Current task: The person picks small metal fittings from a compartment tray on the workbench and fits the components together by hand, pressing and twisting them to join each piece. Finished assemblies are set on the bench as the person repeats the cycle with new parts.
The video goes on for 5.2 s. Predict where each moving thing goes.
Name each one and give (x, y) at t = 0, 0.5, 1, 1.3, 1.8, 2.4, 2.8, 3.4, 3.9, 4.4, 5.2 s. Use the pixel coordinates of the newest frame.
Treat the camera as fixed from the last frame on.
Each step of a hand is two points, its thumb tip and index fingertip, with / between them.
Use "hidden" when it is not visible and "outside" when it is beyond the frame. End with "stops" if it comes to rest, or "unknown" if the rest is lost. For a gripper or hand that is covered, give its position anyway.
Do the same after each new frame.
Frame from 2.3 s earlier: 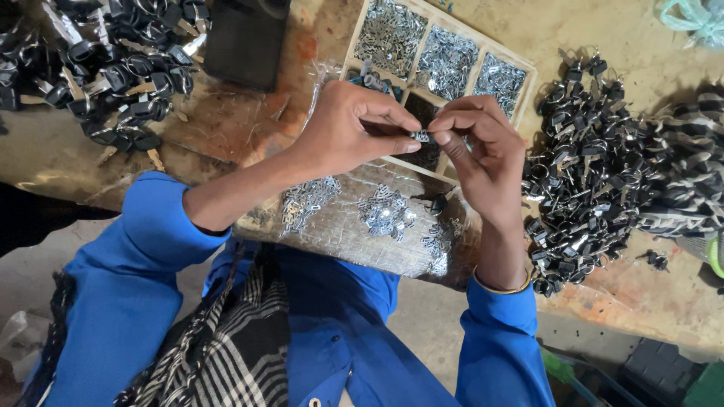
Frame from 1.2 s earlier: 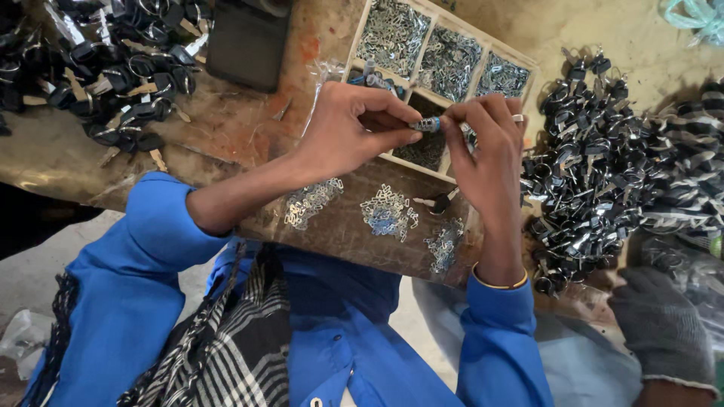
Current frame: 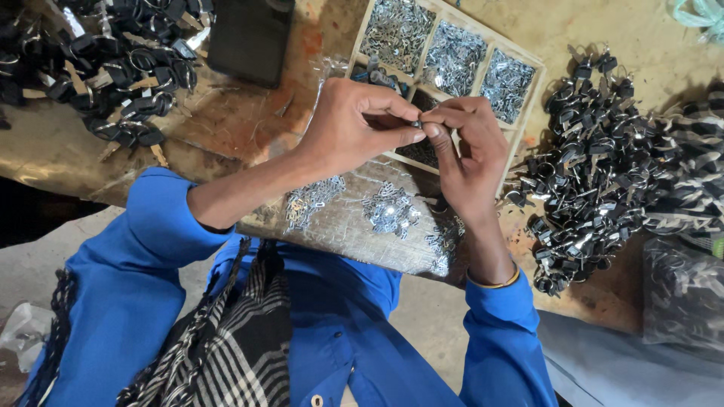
small metal lock cylinder with blue end: (416, 123) (426, 123) (426, 125) (428, 129) (425, 131) (431, 130) (428, 130) (428, 128) (427, 129) stops
right hand: (428, 126)/(431, 117) (434, 132)/(438, 121) (446, 118)/(449, 105) (443, 121)/(446, 111) (434, 126)/(431, 116) (449, 124)/(452, 115) (439, 132)/(444, 118) (440, 131)/(444, 119) (440, 131)/(444, 121) (434, 130)/(432, 120) (442, 128)/(440, 122)

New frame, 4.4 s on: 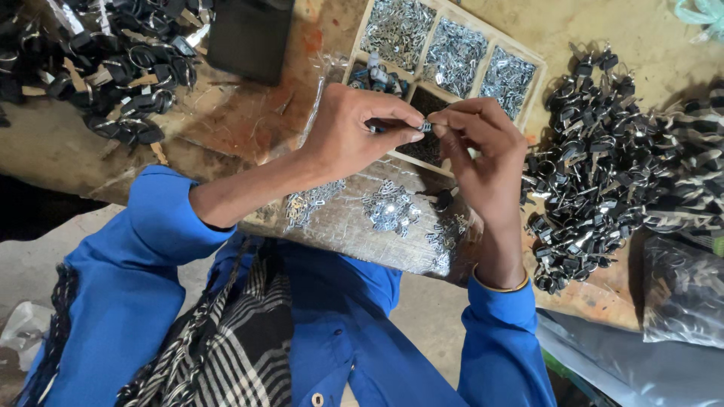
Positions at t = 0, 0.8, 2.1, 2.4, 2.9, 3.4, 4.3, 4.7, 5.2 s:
small metal lock cylinder with blue end: (427, 127) (427, 125) (356, 210) (293, 256) (329, 289) (341, 291) stops
left hand: (418, 134)/(419, 120) (415, 135)/(416, 120) (339, 221)/(337, 205) (286, 264)/(279, 248) (323, 297)/(323, 285) (329, 301)/(331, 290) stops
right hand: (439, 128)/(437, 117) (447, 126)/(445, 120) (322, 270)/(334, 244) (310, 291)/(328, 264) (363, 293)/(370, 290) (351, 298)/(364, 283) (393, 305)/(417, 288) (386, 316)/(387, 314) (350, 301)/(357, 298)

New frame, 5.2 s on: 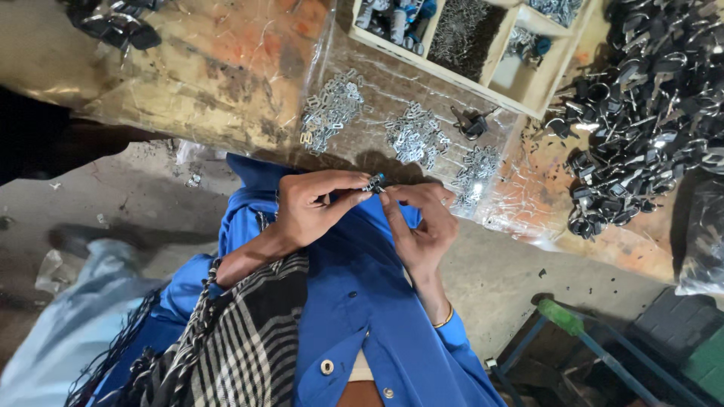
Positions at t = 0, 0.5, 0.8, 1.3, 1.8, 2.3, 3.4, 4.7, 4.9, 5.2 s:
small metal lock cylinder with blue end: (373, 183) (350, 169) (334, 162) (364, 176) (366, 177) (363, 176) (367, 175) (357, 173) (359, 172) (344, 171)
left hand: (365, 194)/(364, 179) (343, 180)/(339, 165) (325, 176)/(319, 163) (356, 189)/(352, 173) (350, 191)/(355, 180) (353, 188)/(351, 172) (353, 191)/(356, 177) (345, 185)/(346, 167) (342, 186)/(348, 173) (329, 184)/(334, 174)
right hand: (386, 195)/(394, 190) (373, 165)/(375, 140) (352, 179)/(364, 153) (382, 188)/(382, 177) (370, 192)/(378, 185) (385, 199)/(415, 170) (370, 190)/(386, 183) (364, 188)/(369, 166) (362, 188)/(380, 161) (343, 191)/(356, 170)

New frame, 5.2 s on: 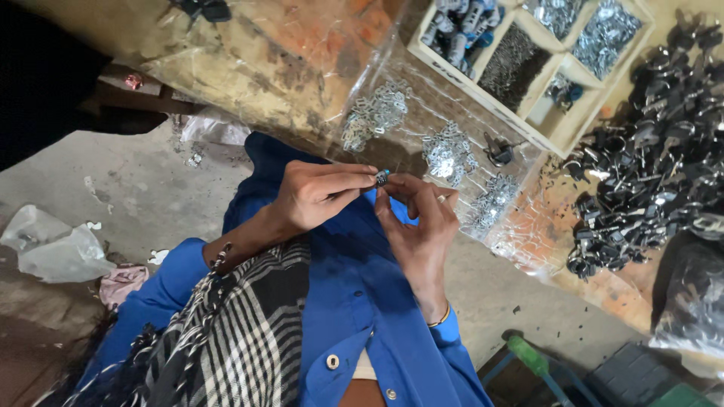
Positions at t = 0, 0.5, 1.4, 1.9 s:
small metal lock cylinder with blue end: (381, 177) (332, 165) (372, 175) (392, 184)
left hand: (362, 187)/(371, 178) (323, 178)/(320, 163) (362, 191)/(360, 172) (373, 200)/(378, 190)
right hand: (377, 196)/(395, 178) (346, 186)/(343, 169) (388, 190)/(396, 183) (389, 202)/(411, 178)

